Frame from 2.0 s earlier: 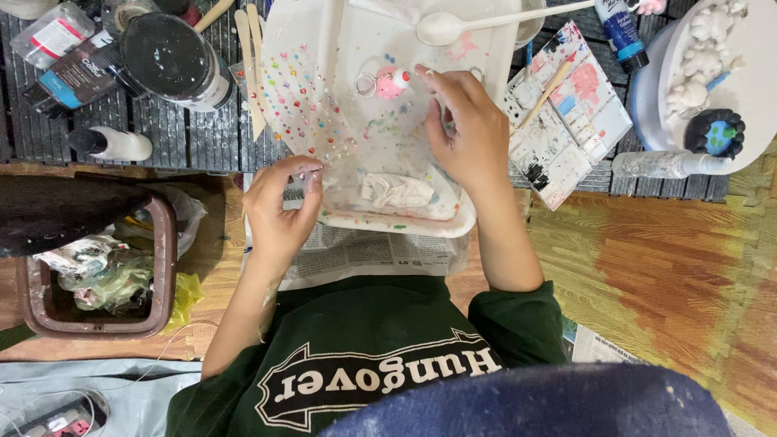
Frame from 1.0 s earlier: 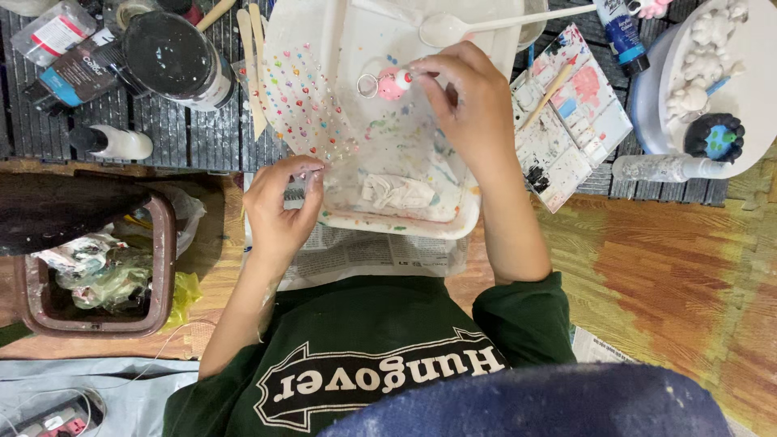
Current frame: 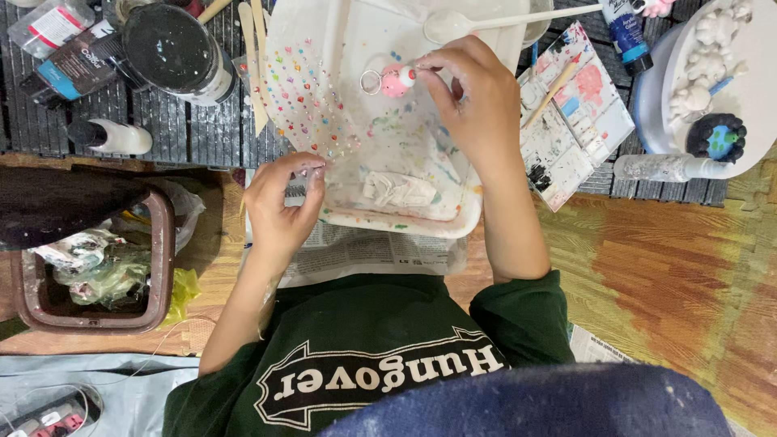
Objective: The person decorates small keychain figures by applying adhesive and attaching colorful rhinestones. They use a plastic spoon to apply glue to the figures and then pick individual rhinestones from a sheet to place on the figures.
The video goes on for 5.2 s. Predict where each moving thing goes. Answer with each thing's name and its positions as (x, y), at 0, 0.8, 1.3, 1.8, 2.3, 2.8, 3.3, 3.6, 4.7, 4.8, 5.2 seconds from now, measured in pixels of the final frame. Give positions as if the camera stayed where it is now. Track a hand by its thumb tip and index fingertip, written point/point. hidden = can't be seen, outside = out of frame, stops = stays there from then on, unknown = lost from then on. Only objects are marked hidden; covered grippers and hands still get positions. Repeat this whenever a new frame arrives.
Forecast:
clear sheet of colorful rhinestones: (306, 101) (304, 102) (304, 101) (306, 102) (305, 103) (305, 103) (285, 100) (243, 107) (253, 109) (257, 111) (228, 113)
paint-stained white plastic tray: (415, 109) (415, 109) (415, 109) (415, 109) (415, 109) (415, 109) (415, 109) (412, 114) (367, 88) (367, 91) (400, 105)
left hand: (320, 172)/(315, 163) (320, 171)/(315, 162) (319, 171)/(316, 162) (320, 172)/(315, 163) (319, 172)/(313, 163) (318, 172)/(315, 163) (309, 163)/(309, 153) (293, 158)/(295, 148) (291, 169)/(291, 160) (285, 168)/(284, 159) (286, 173)/(284, 168)
right hand: (420, 73)/(425, 64) (413, 73)/(419, 66) (413, 72)/(419, 67) (425, 74)/(430, 69) (421, 80)/(423, 74) (422, 80)/(422, 74) (483, 69)/(488, 59) (494, 145)/(495, 140) (486, 184)/(492, 168) (516, 182)/(530, 161) (568, 180)/(604, 167)

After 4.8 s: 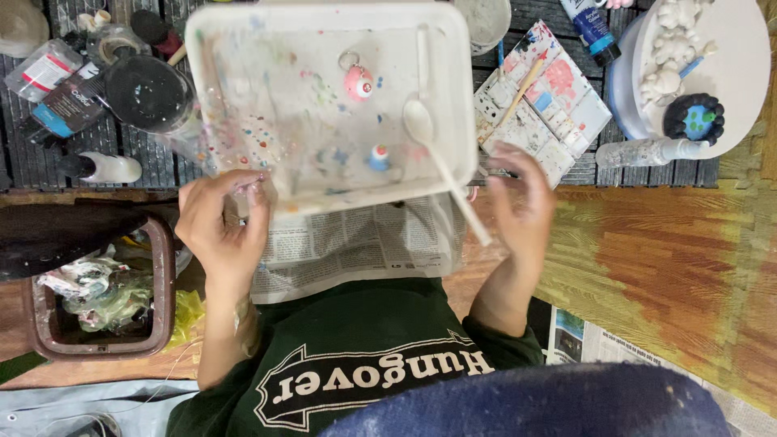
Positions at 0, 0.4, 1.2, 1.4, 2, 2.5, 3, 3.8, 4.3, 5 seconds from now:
clear sheet of colorful rhinestones: (225, 134) (189, 138) (130, 118) (145, 105) (282, 133) (276, 131) (277, 128) stops
paint-stained white plastic tray: (330, 104) (362, 114) (385, 98) stops
left hand: (258, 185)/(256, 177) (259, 190)/(255, 186) (158, 177)/(129, 150) (167, 176)/(156, 153) (291, 184)/(278, 147) (291, 187)/(254, 132) (289, 188)/(252, 135) (283, 186)/(243, 135) (276, 182)/(235, 132) (280, 179)/(239, 134)
right hand: (492, 178)/(503, 156) (541, 171)/(572, 155) (500, 165)/(507, 150) (498, 159)/(505, 147) (404, 111)/(389, 78) (407, 107)/(390, 83) (407, 107)/(384, 80) (398, 96)/(383, 77) (398, 100)/(382, 77) (404, 89)/(398, 72)

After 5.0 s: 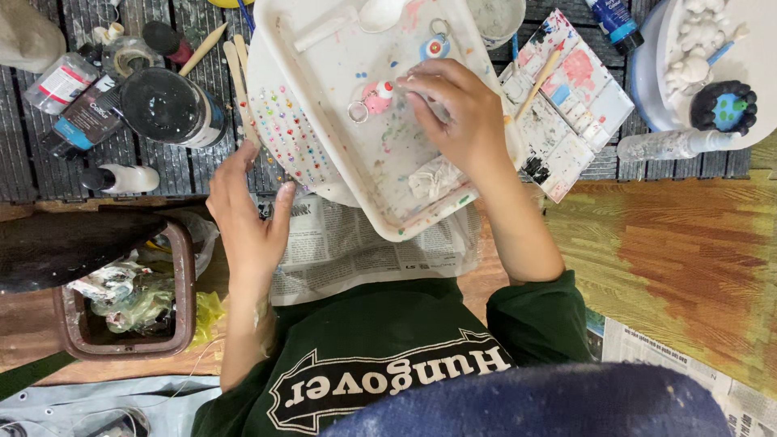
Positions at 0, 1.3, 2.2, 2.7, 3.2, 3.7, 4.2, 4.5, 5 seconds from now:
paint-stained white plastic tray: (390, 107) (390, 107) (390, 107) (390, 107) (390, 107) (383, 105) (380, 115) (352, 118) (367, 116)
left hand: (289, 188)/(248, 146) (290, 187)/(250, 149) (288, 189)/(248, 149) (288, 188)/(247, 149) (287, 188)/(243, 149) (358, 208)/(329, 167) (315, 186)/(305, 167) (325, 187)/(317, 170) (362, 230)/(363, 225)
right hand: (410, 95)/(404, 79) (395, 90)/(398, 82) (397, 88)/(401, 82) (399, 86)/(400, 81) (407, 87)/(399, 84) (476, 86)/(476, 69) (460, 186)/(457, 172) (413, 230)/(408, 213) (449, 200)/(452, 189)

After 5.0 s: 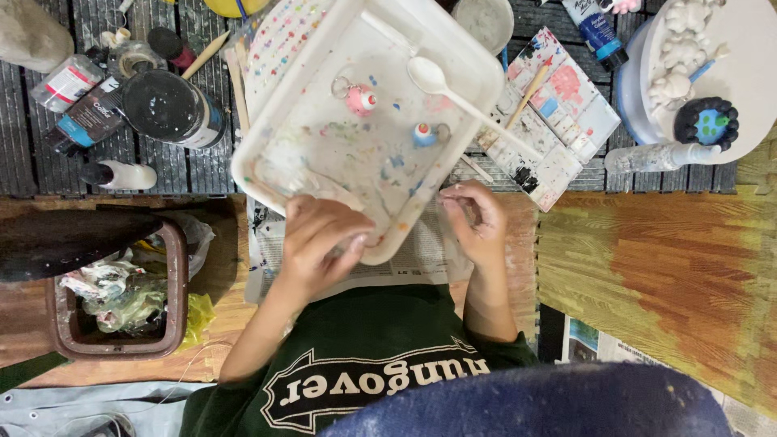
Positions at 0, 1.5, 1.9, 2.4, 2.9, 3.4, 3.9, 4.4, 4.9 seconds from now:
paint-stained white plastic tray: (369, 119) (374, 126) (366, 124) (365, 126) (374, 126) (392, 112) (381, 110) stops
left hand: (361, 228)/(362, 224) (335, 156)/(335, 133) (367, 120)/(370, 99) (369, 113)/(371, 103) (288, 108)/(283, 100) (231, 128)/(224, 121) (256, 177)/(253, 170) (287, 179)/(283, 170) (292, 171)/(286, 169)
right hand: (446, 204)/(449, 193) (438, 196)/(438, 188) (425, 200)/(425, 193) (425, 199)/(424, 193) (441, 187)/(442, 180) (482, 173)/(483, 163) (406, 204)/(407, 193) (369, 213)/(365, 202) (372, 211)/(369, 201)

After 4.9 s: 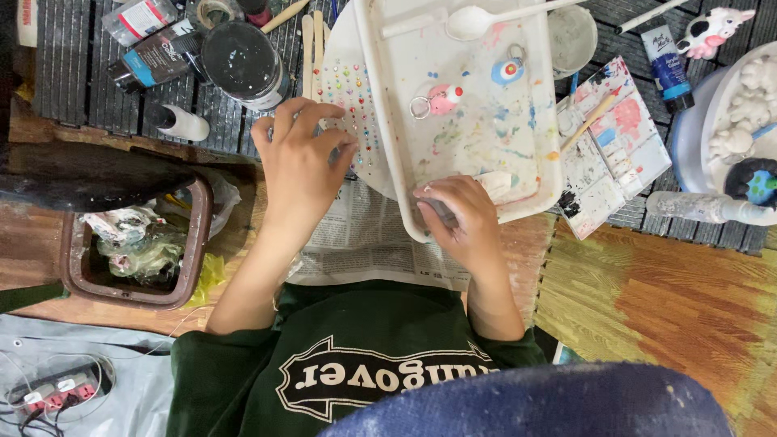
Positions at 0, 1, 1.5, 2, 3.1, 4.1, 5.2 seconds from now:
clear sheet of colorful rhinestones: (345, 103) (348, 111) (348, 112) (353, 118) (353, 115) (360, 122) (367, 124)
left hand: (351, 148)/(347, 145) (345, 165)/(353, 157) (343, 166)/(357, 155) (332, 168)/(322, 145) (332, 177)/(336, 168) (368, 197)/(362, 188) (365, 196)/(369, 184)
right hand: (422, 203)/(423, 192) (428, 199)/(431, 188) (428, 196)/(432, 185) (434, 191)/(439, 181) (420, 191)/(425, 184) (385, 191)/(392, 183) (376, 189)/(380, 179)

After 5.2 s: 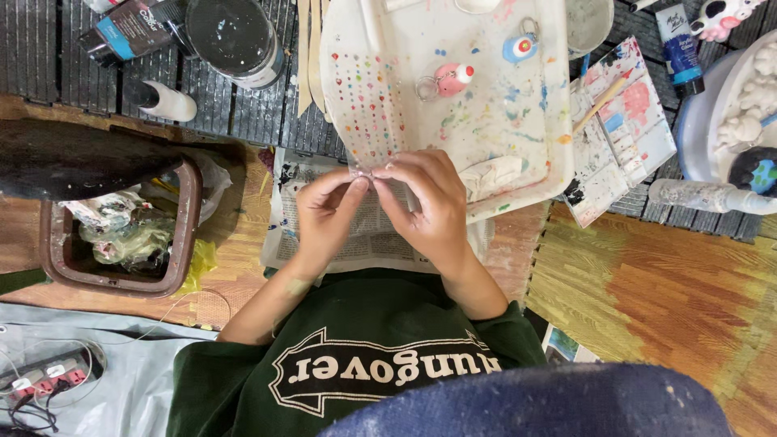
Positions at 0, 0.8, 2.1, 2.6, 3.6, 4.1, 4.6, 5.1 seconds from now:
clear sheet of colorful rhinestones: (367, 109) (351, 115) (373, 97) (356, 95) (355, 93) (355, 92) (354, 93) (303, 81)
left hand: (364, 185)/(369, 173) (370, 187)/(371, 172) (339, 157)/(345, 155) (325, 158)/(332, 159) (323, 156)/(330, 154) (323, 156)/(330, 153) (322, 157)/(329, 153) (292, 151)/(300, 147)
right hand: (377, 179)/(382, 169) (384, 180)/(389, 169) (496, 72)/(507, 69) (491, 77)/(503, 70) (488, 79)/(499, 72) (491, 82)/(501, 74) (491, 82)/(501, 75) (555, 119)/(560, 113)

